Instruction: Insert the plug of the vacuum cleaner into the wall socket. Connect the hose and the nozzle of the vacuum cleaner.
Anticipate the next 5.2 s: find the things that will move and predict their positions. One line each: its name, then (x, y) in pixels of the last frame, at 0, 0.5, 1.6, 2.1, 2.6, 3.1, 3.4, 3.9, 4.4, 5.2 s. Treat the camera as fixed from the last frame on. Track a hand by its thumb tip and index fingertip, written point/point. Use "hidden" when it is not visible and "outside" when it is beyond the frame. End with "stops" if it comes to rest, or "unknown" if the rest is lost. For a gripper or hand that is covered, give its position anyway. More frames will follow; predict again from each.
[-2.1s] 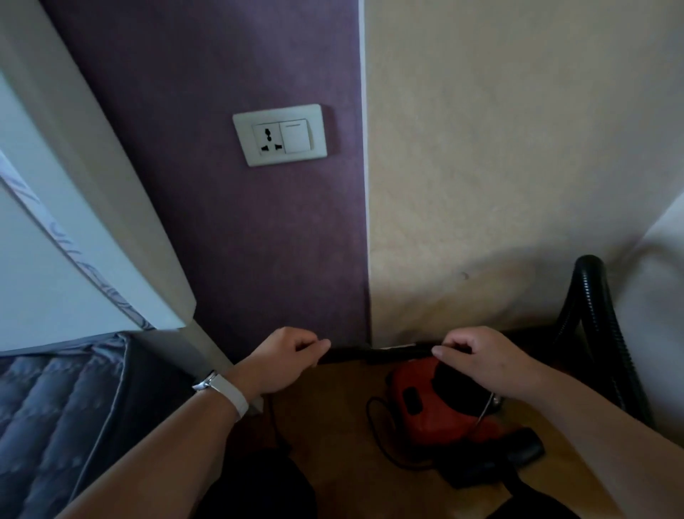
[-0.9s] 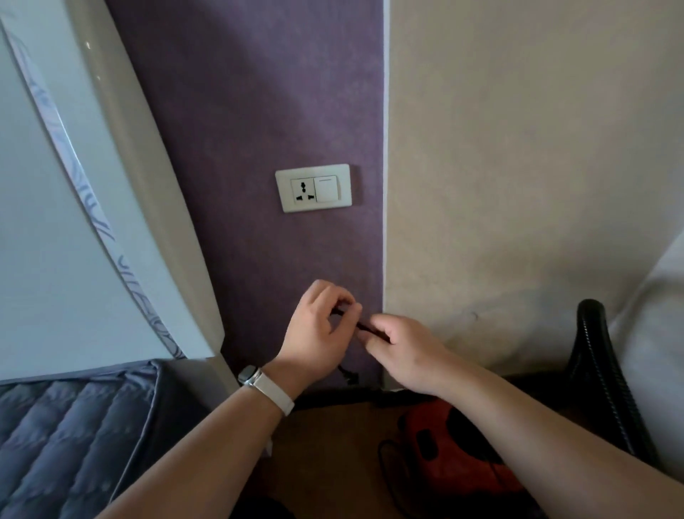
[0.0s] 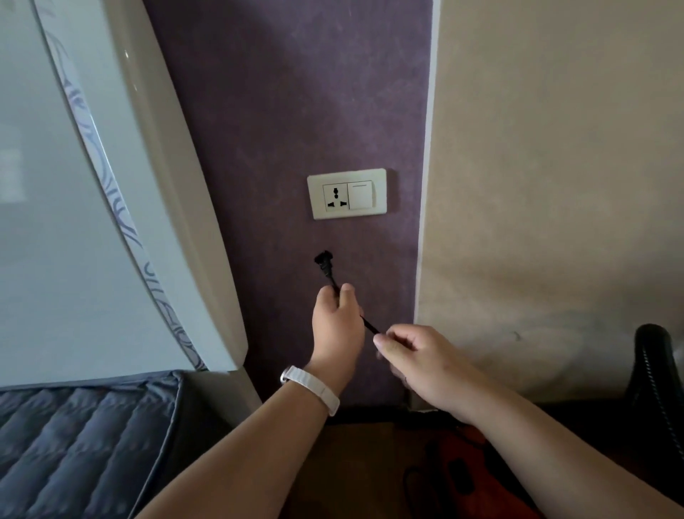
black power cord with plug: (324, 261) (325, 229) (337, 205) (338, 207) (399, 473) (399, 473) (399, 473) (399, 473) (399, 473) hidden
black ribbed vacuum hose: (658, 375) (658, 375) (658, 375) (658, 375) (658, 375) outside outside outside outside outside
left hand: (344, 287)/(348, 305) (331, 236)/(346, 246) (340, 211)/(340, 226) (383, 273)/(348, 259) (477, 452)/(474, 428) outside/(554, 501) outside outside outside outside
right hand: (374, 335)/(388, 365) (373, 301)/(391, 328) (379, 278)/(391, 303) (395, 298)/(405, 318) (494, 419)/(494, 398) outside outside outside outside outside

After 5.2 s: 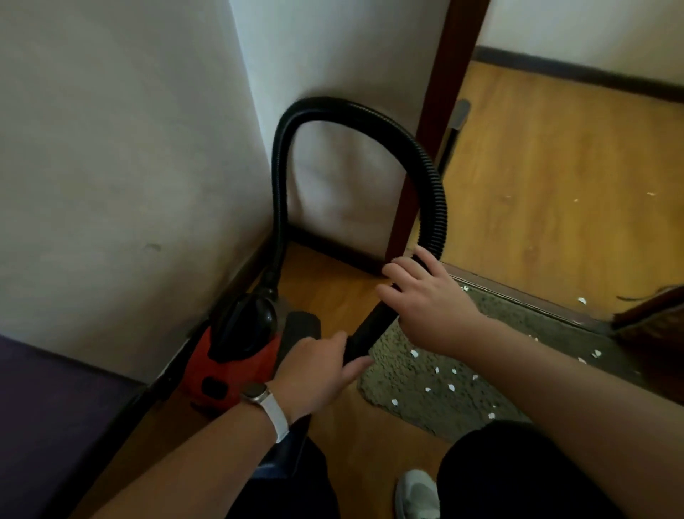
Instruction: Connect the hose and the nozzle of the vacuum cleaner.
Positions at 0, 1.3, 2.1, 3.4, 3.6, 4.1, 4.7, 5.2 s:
black ribbed vacuum hose: (369, 123) (414, 219) (458, 239) (475, 341) (473, 334) (463, 349) (471, 377) (472, 388)
black vacuum floor nozzle: (291, 385) (639, 437) (597, 341) (561, 266) (525, 243) (500, 293) (491, 277) (496, 285)
left hand: (374, 357)/(346, 357) (481, 318)/(472, 300) (466, 319)/(433, 303) (454, 359)/(433, 327) (489, 416)/(466, 379) (536, 428)/(506, 394) (494, 292)/(477, 287) (512, 291)/(491, 298)
right hand: (403, 314)/(390, 298) (513, 354)/(504, 334) (480, 326)/(480, 315) (574, 357)/(578, 331) (584, 361)/(580, 327) (575, 374)/(590, 374) (583, 365)/(596, 355) (546, 368)/(558, 368)

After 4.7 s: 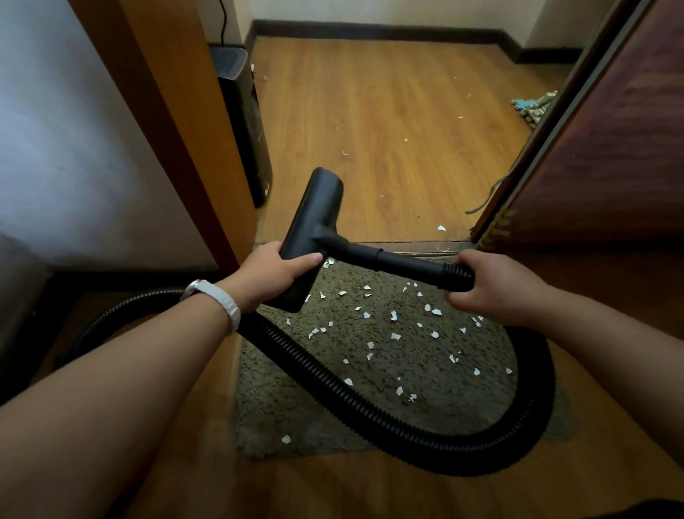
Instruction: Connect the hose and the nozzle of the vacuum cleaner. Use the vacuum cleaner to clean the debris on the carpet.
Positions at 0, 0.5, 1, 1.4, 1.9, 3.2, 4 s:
black ribbed vacuum hose: (321, 383) (313, 404) (318, 393) (303, 419) (218, 487) (185, 496) (257, 480)
black vacuum floor nozzle: (310, 235) (320, 244) (324, 246) (198, 270) outside outside (136, 302)
left hand: (322, 253)/(307, 256) (341, 243)/(328, 262) (319, 257)/(297, 258) (89, 355)/(82, 310) outside outside (68, 462)/(69, 430)
right hand: (445, 297)/(453, 278) (412, 319)/(425, 312) (417, 306)/(427, 300) (336, 294)/(336, 283) (161, 350)/(163, 334) (130, 361)/(137, 345) (264, 322)/(269, 310)

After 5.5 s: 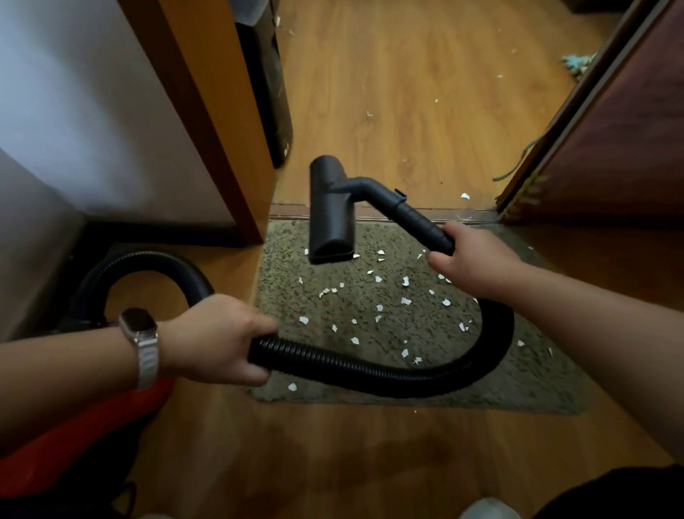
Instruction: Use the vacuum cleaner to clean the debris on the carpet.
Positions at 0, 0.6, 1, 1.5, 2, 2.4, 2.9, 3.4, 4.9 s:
black ribbed vacuum hose: (294, 358) (301, 356) (312, 343) (284, 332) (289, 310) (310, 328) (268, 332) (256, 345) (261, 336)
black vacuum floor nozzle: (331, 208) (351, 203) (400, 133) (342, 119) (362, 144) (370, 161) (308, 248) (299, 283) (298, 290)
left hand: (268, 373)/(257, 354) (285, 365)/(285, 350) (278, 346)/(306, 334) (346, 376)/(374, 360) (358, 353)/(365, 331) (343, 343)/(344, 331) (283, 354)/(282, 338) (265, 362)/(259, 346) (281, 355)/(273, 338)
right hand: (429, 255)/(438, 248) (441, 246)/(454, 234) (471, 208)/(492, 208) (428, 198)/(444, 196) (454, 209)/(470, 205) (459, 221)/(475, 217) (395, 276)/(404, 267) (379, 307)/(384, 294) (368, 310)/(375, 302)

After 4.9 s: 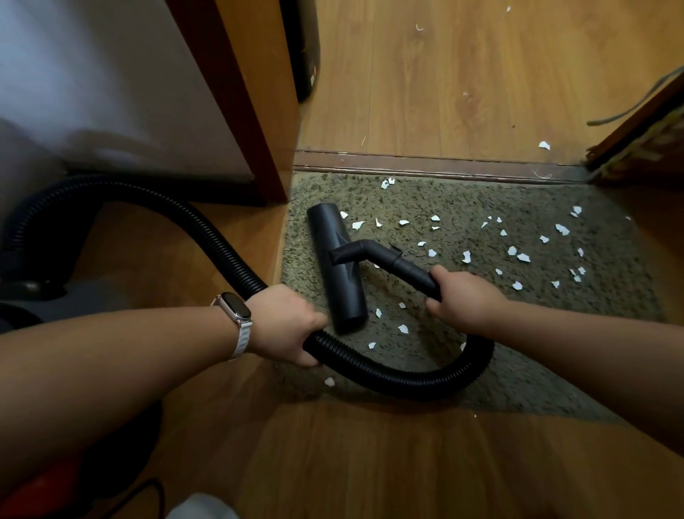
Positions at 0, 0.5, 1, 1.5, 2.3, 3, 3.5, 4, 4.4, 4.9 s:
black ribbed vacuum hose: (294, 326) (299, 325) (296, 326) (286, 341) (289, 334) (280, 359) (278, 352) (290, 337) (285, 343) (266, 363)
black vacuum floor nozzle: (337, 266) (358, 258) (351, 271) (347, 287) (344, 303) (336, 347) (328, 357) (356, 323) (334, 332) (319, 355)
left hand: (322, 353)/(310, 329) (336, 351)/(316, 330) (332, 357)/(316, 332) (316, 369)/(310, 344) (338, 375)/(314, 345) (332, 405)/(314, 373) (322, 392)/(313, 360) (334, 377)/(318, 349) (326, 384)/(315, 353) (307, 407)/(297, 376)
right hand: (426, 296)/(436, 286) (443, 287)/(453, 279) (440, 297)/(449, 288) (440, 305)/(449, 295) (450, 315)/(459, 306) (434, 336)/(433, 320) (431, 344)/(435, 331) (462, 330)/(473, 321) (446, 331)/(451, 319) (417, 344)/(417, 326)

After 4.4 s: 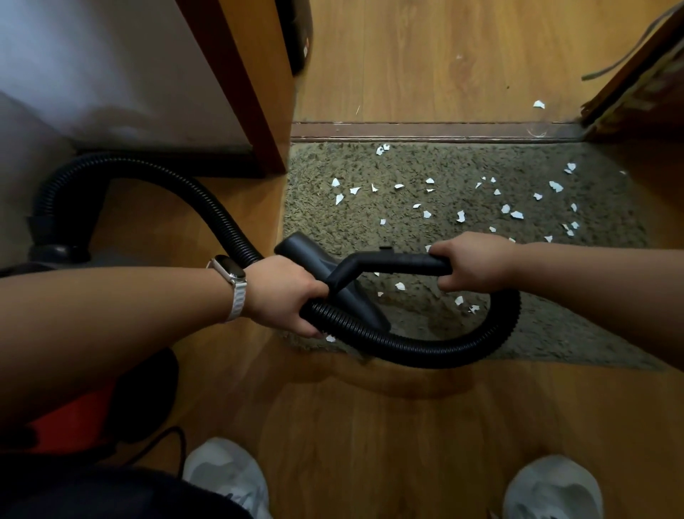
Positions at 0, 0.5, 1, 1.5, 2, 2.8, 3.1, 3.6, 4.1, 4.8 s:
black ribbed vacuum hose: (286, 294) (270, 314) (257, 325) (278, 300) (298, 283) (334, 277) (323, 292) (337, 278) (334, 288) (338, 282)
black vacuum floor nozzle: (333, 286) (321, 309) (305, 326) (330, 296) (359, 271) (371, 277) (369, 252) (399, 248) (384, 273) (402, 250)
left hand: (326, 329)/(315, 303) (310, 349)/(299, 324) (293, 359)/(287, 331) (312, 332)/(303, 307) (336, 315)/(320, 291) (384, 305)/(367, 284) (373, 320)/(356, 301) (392, 306)/(372, 285) (387, 318)/(368, 296) (391, 314)/(372, 287)
right hand: (439, 280)/(443, 268) (412, 294)/(412, 277) (397, 310)/(397, 298) (431, 292)/(437, 284) (458, 278)/(470, 269) (472, 277)/(473, 260) (471, 268)/(470, 260) (503, 258)/(502, 252) (490, 271)/(493, 262) (506, 260)/(512, 250)

